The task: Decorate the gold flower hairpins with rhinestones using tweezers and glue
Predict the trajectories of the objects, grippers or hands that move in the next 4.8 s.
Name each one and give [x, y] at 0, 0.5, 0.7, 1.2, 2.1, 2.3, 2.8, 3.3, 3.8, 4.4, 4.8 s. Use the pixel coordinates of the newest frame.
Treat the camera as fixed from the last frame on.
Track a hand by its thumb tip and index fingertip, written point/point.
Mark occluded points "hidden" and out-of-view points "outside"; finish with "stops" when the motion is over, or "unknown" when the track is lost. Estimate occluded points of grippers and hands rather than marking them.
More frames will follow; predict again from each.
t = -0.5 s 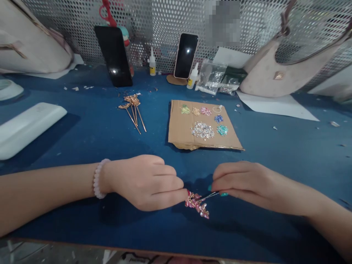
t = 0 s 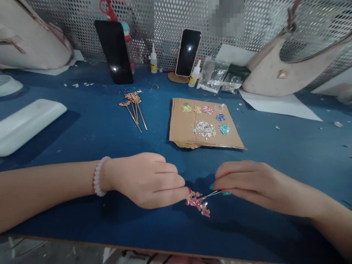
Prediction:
gold flower hairpin with pink rhinestones: [196, 202] [196, 201] [196, 201] [196, 202] [196, 201] [196, 201] [196, 201] [193, 192] [192, 182] stops
metal tweezers: [212, 194] [211, 194] [211, 194] [209, 191] [205, 187] [205, 187] [205, 184] [207, 171] stops
left hand: [179, 194]/[187, 191] [178, 193]/[187, 190] [180, 193]/[187, 191] [180, 193]/[187, 190] [178, 194]/[186, 192] [179, 195]/[186, 192] [178, 194]/[185, 193] [178, 179]/[183, 181] [179, 174]/[181, 175] stops
right hand: [224, 188]/[211, 193] [224, 190]/[212, 195] [224, 190]/[211, 195] [222, 186]/[207, 190] [221, 181]/[209, 187] [220, 180]/[208, 186] [220, 177]/[209, 183] [222, 169]/[211, 170] [221, 169]/[211, 169] [220, 168]/[213, 169] [219, 167]/[214, 169]

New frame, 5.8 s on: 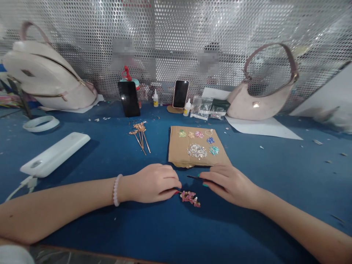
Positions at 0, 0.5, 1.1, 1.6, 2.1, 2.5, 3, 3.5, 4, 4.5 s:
metal tweezers: [198, 178] [197, 181] [198, 172] [194, 166] [195, 166] [195, 167] [197, 167] [197, 166] [199, 166] [209, 157]
left hand: [177, 192]/[180, 189] [177, 190]/[178, 190] [176, 188]/[180, 186] [176, 181]/[183, 176] [175, 181]/[184, 173] stops
right hand: [206, 181]/[199, 179] [206, 185]/[196, 185] [209, 173]/[199, 172] [203, 169]/[190, 167] [206, 170]/[194, 167] [206, 171]/[196, 171] [205, 169]/[206, 174] [205, 167]/[208, 174] [209, 166]/[211, 174] [217, 158]/[212, 160]

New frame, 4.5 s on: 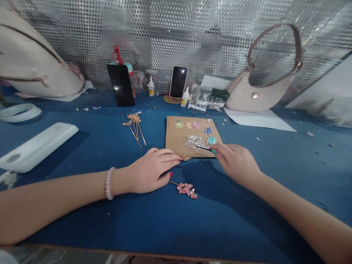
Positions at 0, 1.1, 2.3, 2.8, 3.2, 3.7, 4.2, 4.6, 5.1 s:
metal tweezers: [207, 149] [210, 150] [230, 134] [228, 134] [225, 132] [228, 135] [221, 141] [214, 141] [210, 140]
left hand: [172, 172]/[182, 163] [170, 173]/[179, 171] [163, 177]/[168, 179] [165, 178]/[167, 180] [160, 177]/[167, 179] [158, 179]/[165, 181] [169, 177]/[171, 182] stops
right hand: [215, 149]/[210, 151] [218, 152]/[213, 152] [230, 135]/[231, 136] [227, 138]/[230, 139] [224, 140]/[228, 142] [221, 137]/[221, 137] [213, 143]/[215, 139] [207, 144]/[211, 139] [204, 145]/[206, 141]

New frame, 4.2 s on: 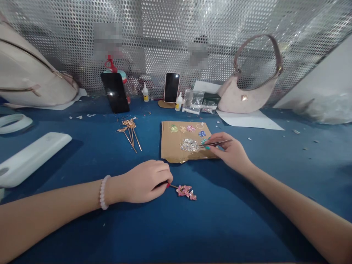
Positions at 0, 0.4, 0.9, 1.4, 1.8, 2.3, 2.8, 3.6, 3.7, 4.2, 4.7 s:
metal tweezers: [215, 143] [208, 143] [204, 143] stops
right hand: [207, 145]/[209, 141] [201, 147]/[205, 142] [198, 148]/[200, 144] [198, 148]/[200, 144] stops

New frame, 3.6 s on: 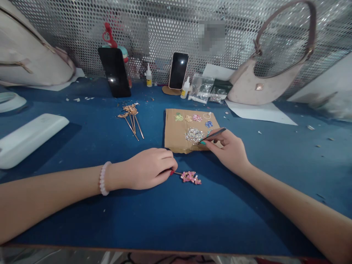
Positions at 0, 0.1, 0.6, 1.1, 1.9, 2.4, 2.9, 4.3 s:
metal tweezers: [212, 136] [211, 136] [211, 135] [212, 135] [211, 136] [214, 137] [211, 160] [209, 160]
right hand: [204, 140]/[206, 137] [204, 141]/[206, 137] [204, 140]/[207, 137] [204, 141]/[207, 137] [203, 141]/[207, 137] [204, 143]/[209, 139] [200, 164]/[201, 165] [198, 165]/[199, 166]

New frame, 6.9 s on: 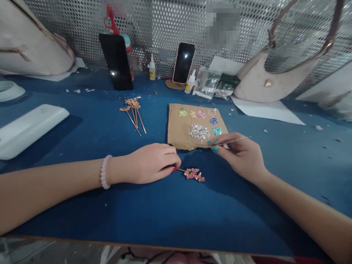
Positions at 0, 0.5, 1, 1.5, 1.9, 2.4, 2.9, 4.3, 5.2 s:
metal tweezers: [228, 142] [224, 132] [219, 137] [219, 128] [211, 120] [208, 121] [210, 120] [215, 120] [219, 117]
left hand: [174, 166]/[176, 169] [174, 167]/[176, 170] [173, 167]/[175, 171] [173, 167]/[176, 171] [173, 167]/[176, 169] [173, 166]/[176, 170] [173, 167]/[177, 169] [195, 130]/[193, 132] [188, 131]/[191, 132]
right hand: [214, 146]/[214, 146] [217, 136]/[216, 134] [215, 140]/[212, 140] [212, 131]/[210, 131] [204, 125]/[204, 122] [203, 126]/[203, 124] [204, 125]/[204, 123] [208, 125]/[207, 120] [210, 123]/[209, 121]

